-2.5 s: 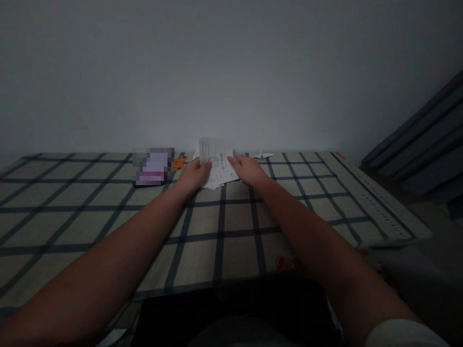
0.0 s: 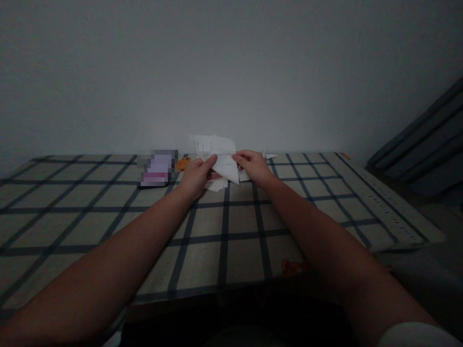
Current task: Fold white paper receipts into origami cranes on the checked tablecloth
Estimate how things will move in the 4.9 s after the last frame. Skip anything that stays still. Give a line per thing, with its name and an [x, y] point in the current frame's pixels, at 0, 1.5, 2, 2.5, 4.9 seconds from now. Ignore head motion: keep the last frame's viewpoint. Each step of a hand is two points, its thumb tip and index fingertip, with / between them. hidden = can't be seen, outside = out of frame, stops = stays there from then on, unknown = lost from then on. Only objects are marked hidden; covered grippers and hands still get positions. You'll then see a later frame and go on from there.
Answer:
white paper receipt: [219, 155] [214, 151] [206, 148] [198, 146] [216, 185]
left hand: [217, 156]/[221, 160] [223, 161]/[222, 163] [224, 163]/[223, 161] [220, 159]/[217, 154] [217, 159]/[227, 164]
right hand: [232, 156]/[231, 159] [233, 153]/[230, 156] [228, 163]/[230, 166] [228, 164]/[229, 167] [237, 158]/[242, 158]

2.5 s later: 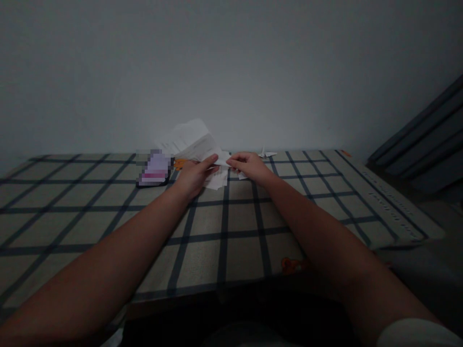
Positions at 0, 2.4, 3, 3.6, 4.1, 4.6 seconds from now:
white paper receipt: [196, 144] [215, 183] [228, 190] [229, 184] [229, 175] [230, 174]
left hand: [219, 157]/[216, 151] [215, 157]/[225, 162] [227, 172]/[229, 176] [228, 172]/[228, 172] [226, 165]/[225, 165] [225, 165]/[226, 168]
right hand: [226, 162]/[228, 165] [236, 155]/[241, 155] [232, 155]/[234, 160] [235, 149]/[239, 153] [242, 142]/[244, 146] [242, 143]/[244, 146]

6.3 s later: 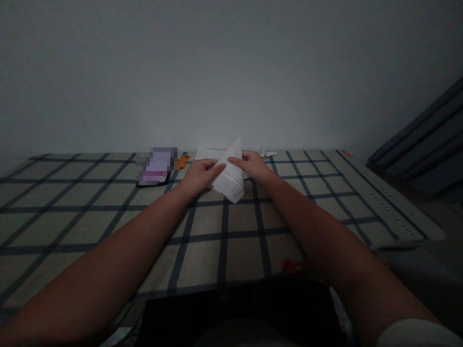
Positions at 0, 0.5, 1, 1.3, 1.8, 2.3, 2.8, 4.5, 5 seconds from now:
white paper receipt: [229, 173] [231, 177] [232, 179] [232, 184] [228, 171] [224, 162] [221, 158] [223, 173] [223, 184]
left hand: [226, 166]/[224, 172] [226, 168]/[226, 172] [227, 170]/[226, 174] [230, 174]/[227, 179] [223, 163]/[221, 168] [218, 158]/[218, 164] [210, 153]/[211, 158] [218, 164]/[218, 164] [225, 166]/[221, 162]
right hand: [228, 159]/[230, 161] [234, 152]/[237, 154] [238, 149]/[239, 150] [247, 140]/[248, 148] [232, 154]/[235, 160] [229, 157]/[233, 165] [228, 160]/[230, 164] [230, 164]/[233, 168] [226, 169]/[228, 173]

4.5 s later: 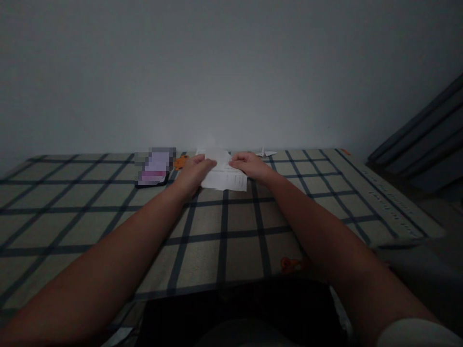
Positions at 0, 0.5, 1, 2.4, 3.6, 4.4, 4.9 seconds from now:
white paper receipt: [222, 173] [222, 183] [220, 182] [220, 181] [211, 170] [218, 176] [223, 182]
left hand: [217, 164]/[217, 164] [224, 165]/[220, 162] [212, 154]/[208, 158] [218, 157]/[216, 160] [202, 147]/[200, 152] [211, 154]/[210, 157] [220, 163]/[217, 161]
right hand: [229, 163]/[232, 168] [225, 169]/[227, 173] [224, 172]/[231, 174] [226, 171]/[232, 174] [229, 165]/[230, 168] [224, 165]/[224, 169] [225, 170]/[231, 173]

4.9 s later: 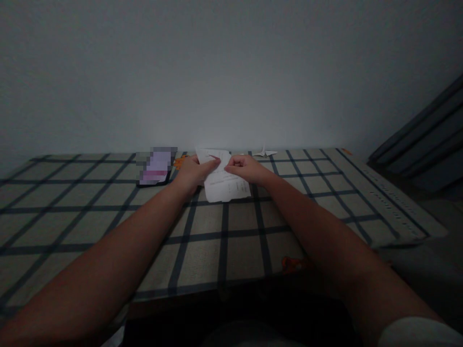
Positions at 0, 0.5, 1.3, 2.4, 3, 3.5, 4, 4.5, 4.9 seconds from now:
white paper receipt: [224, 181] [225, 182] [224, 177] [225, 182] [219, 172] [211, 161] [221, 151] [219, 159] [218, 165]
left hand: [221, 162]/[218, 160] [212, 161]/[212, 158] [197, 146]/[196, 146] [225, 164]/[223, 166] [210, 151]/[207, 157] [204, 150]/[206, 152] unknown
right hand: [225, 169]/[232, 172] [226, 170]/[233, 172] [228, 166]/[234, 169] [228, 162]/[229, 165] [230, 162]/[231, 165] [231, 160]/[229, 151] [235, 146]/[238, 153] [237, 149]/[237, 151] [241, 150]/[239, 149]

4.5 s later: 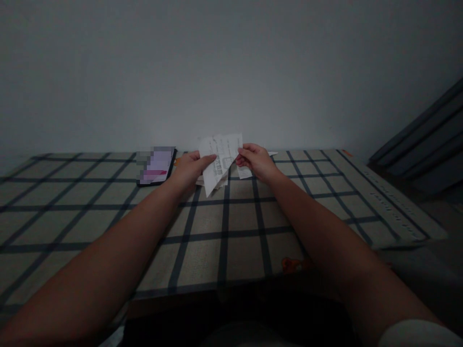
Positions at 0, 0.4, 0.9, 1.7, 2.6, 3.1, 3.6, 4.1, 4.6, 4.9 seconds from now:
white paper receipt: [219, 159] [219, 165] [219, 161] [219, 163] [218, 164] [221, 166] [222, 167] [219, 169] [218, 166] [216, 163]
left hand: [217, 158]/[215, 158] [208, 158]/[210, 151] [216, 160]/[211, 144] [218, 156]/[218, 157] [216, 154]/[215, 157] [221, 160]/[221, 158] [221, 160]/[221, 158] [224, 159]/[223, 159] [219, 157]/[217, 157] [213, 154]/[212, 155]
right hand: [237, 149]/[238, 151] [241, 151]/[239, 149] [237, 148]/[239, 149] [235, 150]/[235, 153] [235, 150]/[234, 154] [229, 157]/[228, 158] [228, 159]/[228, 160] [227, 159]/[228, 161] [231, 158]/[231, 160] [235, 153]/[234, 158]

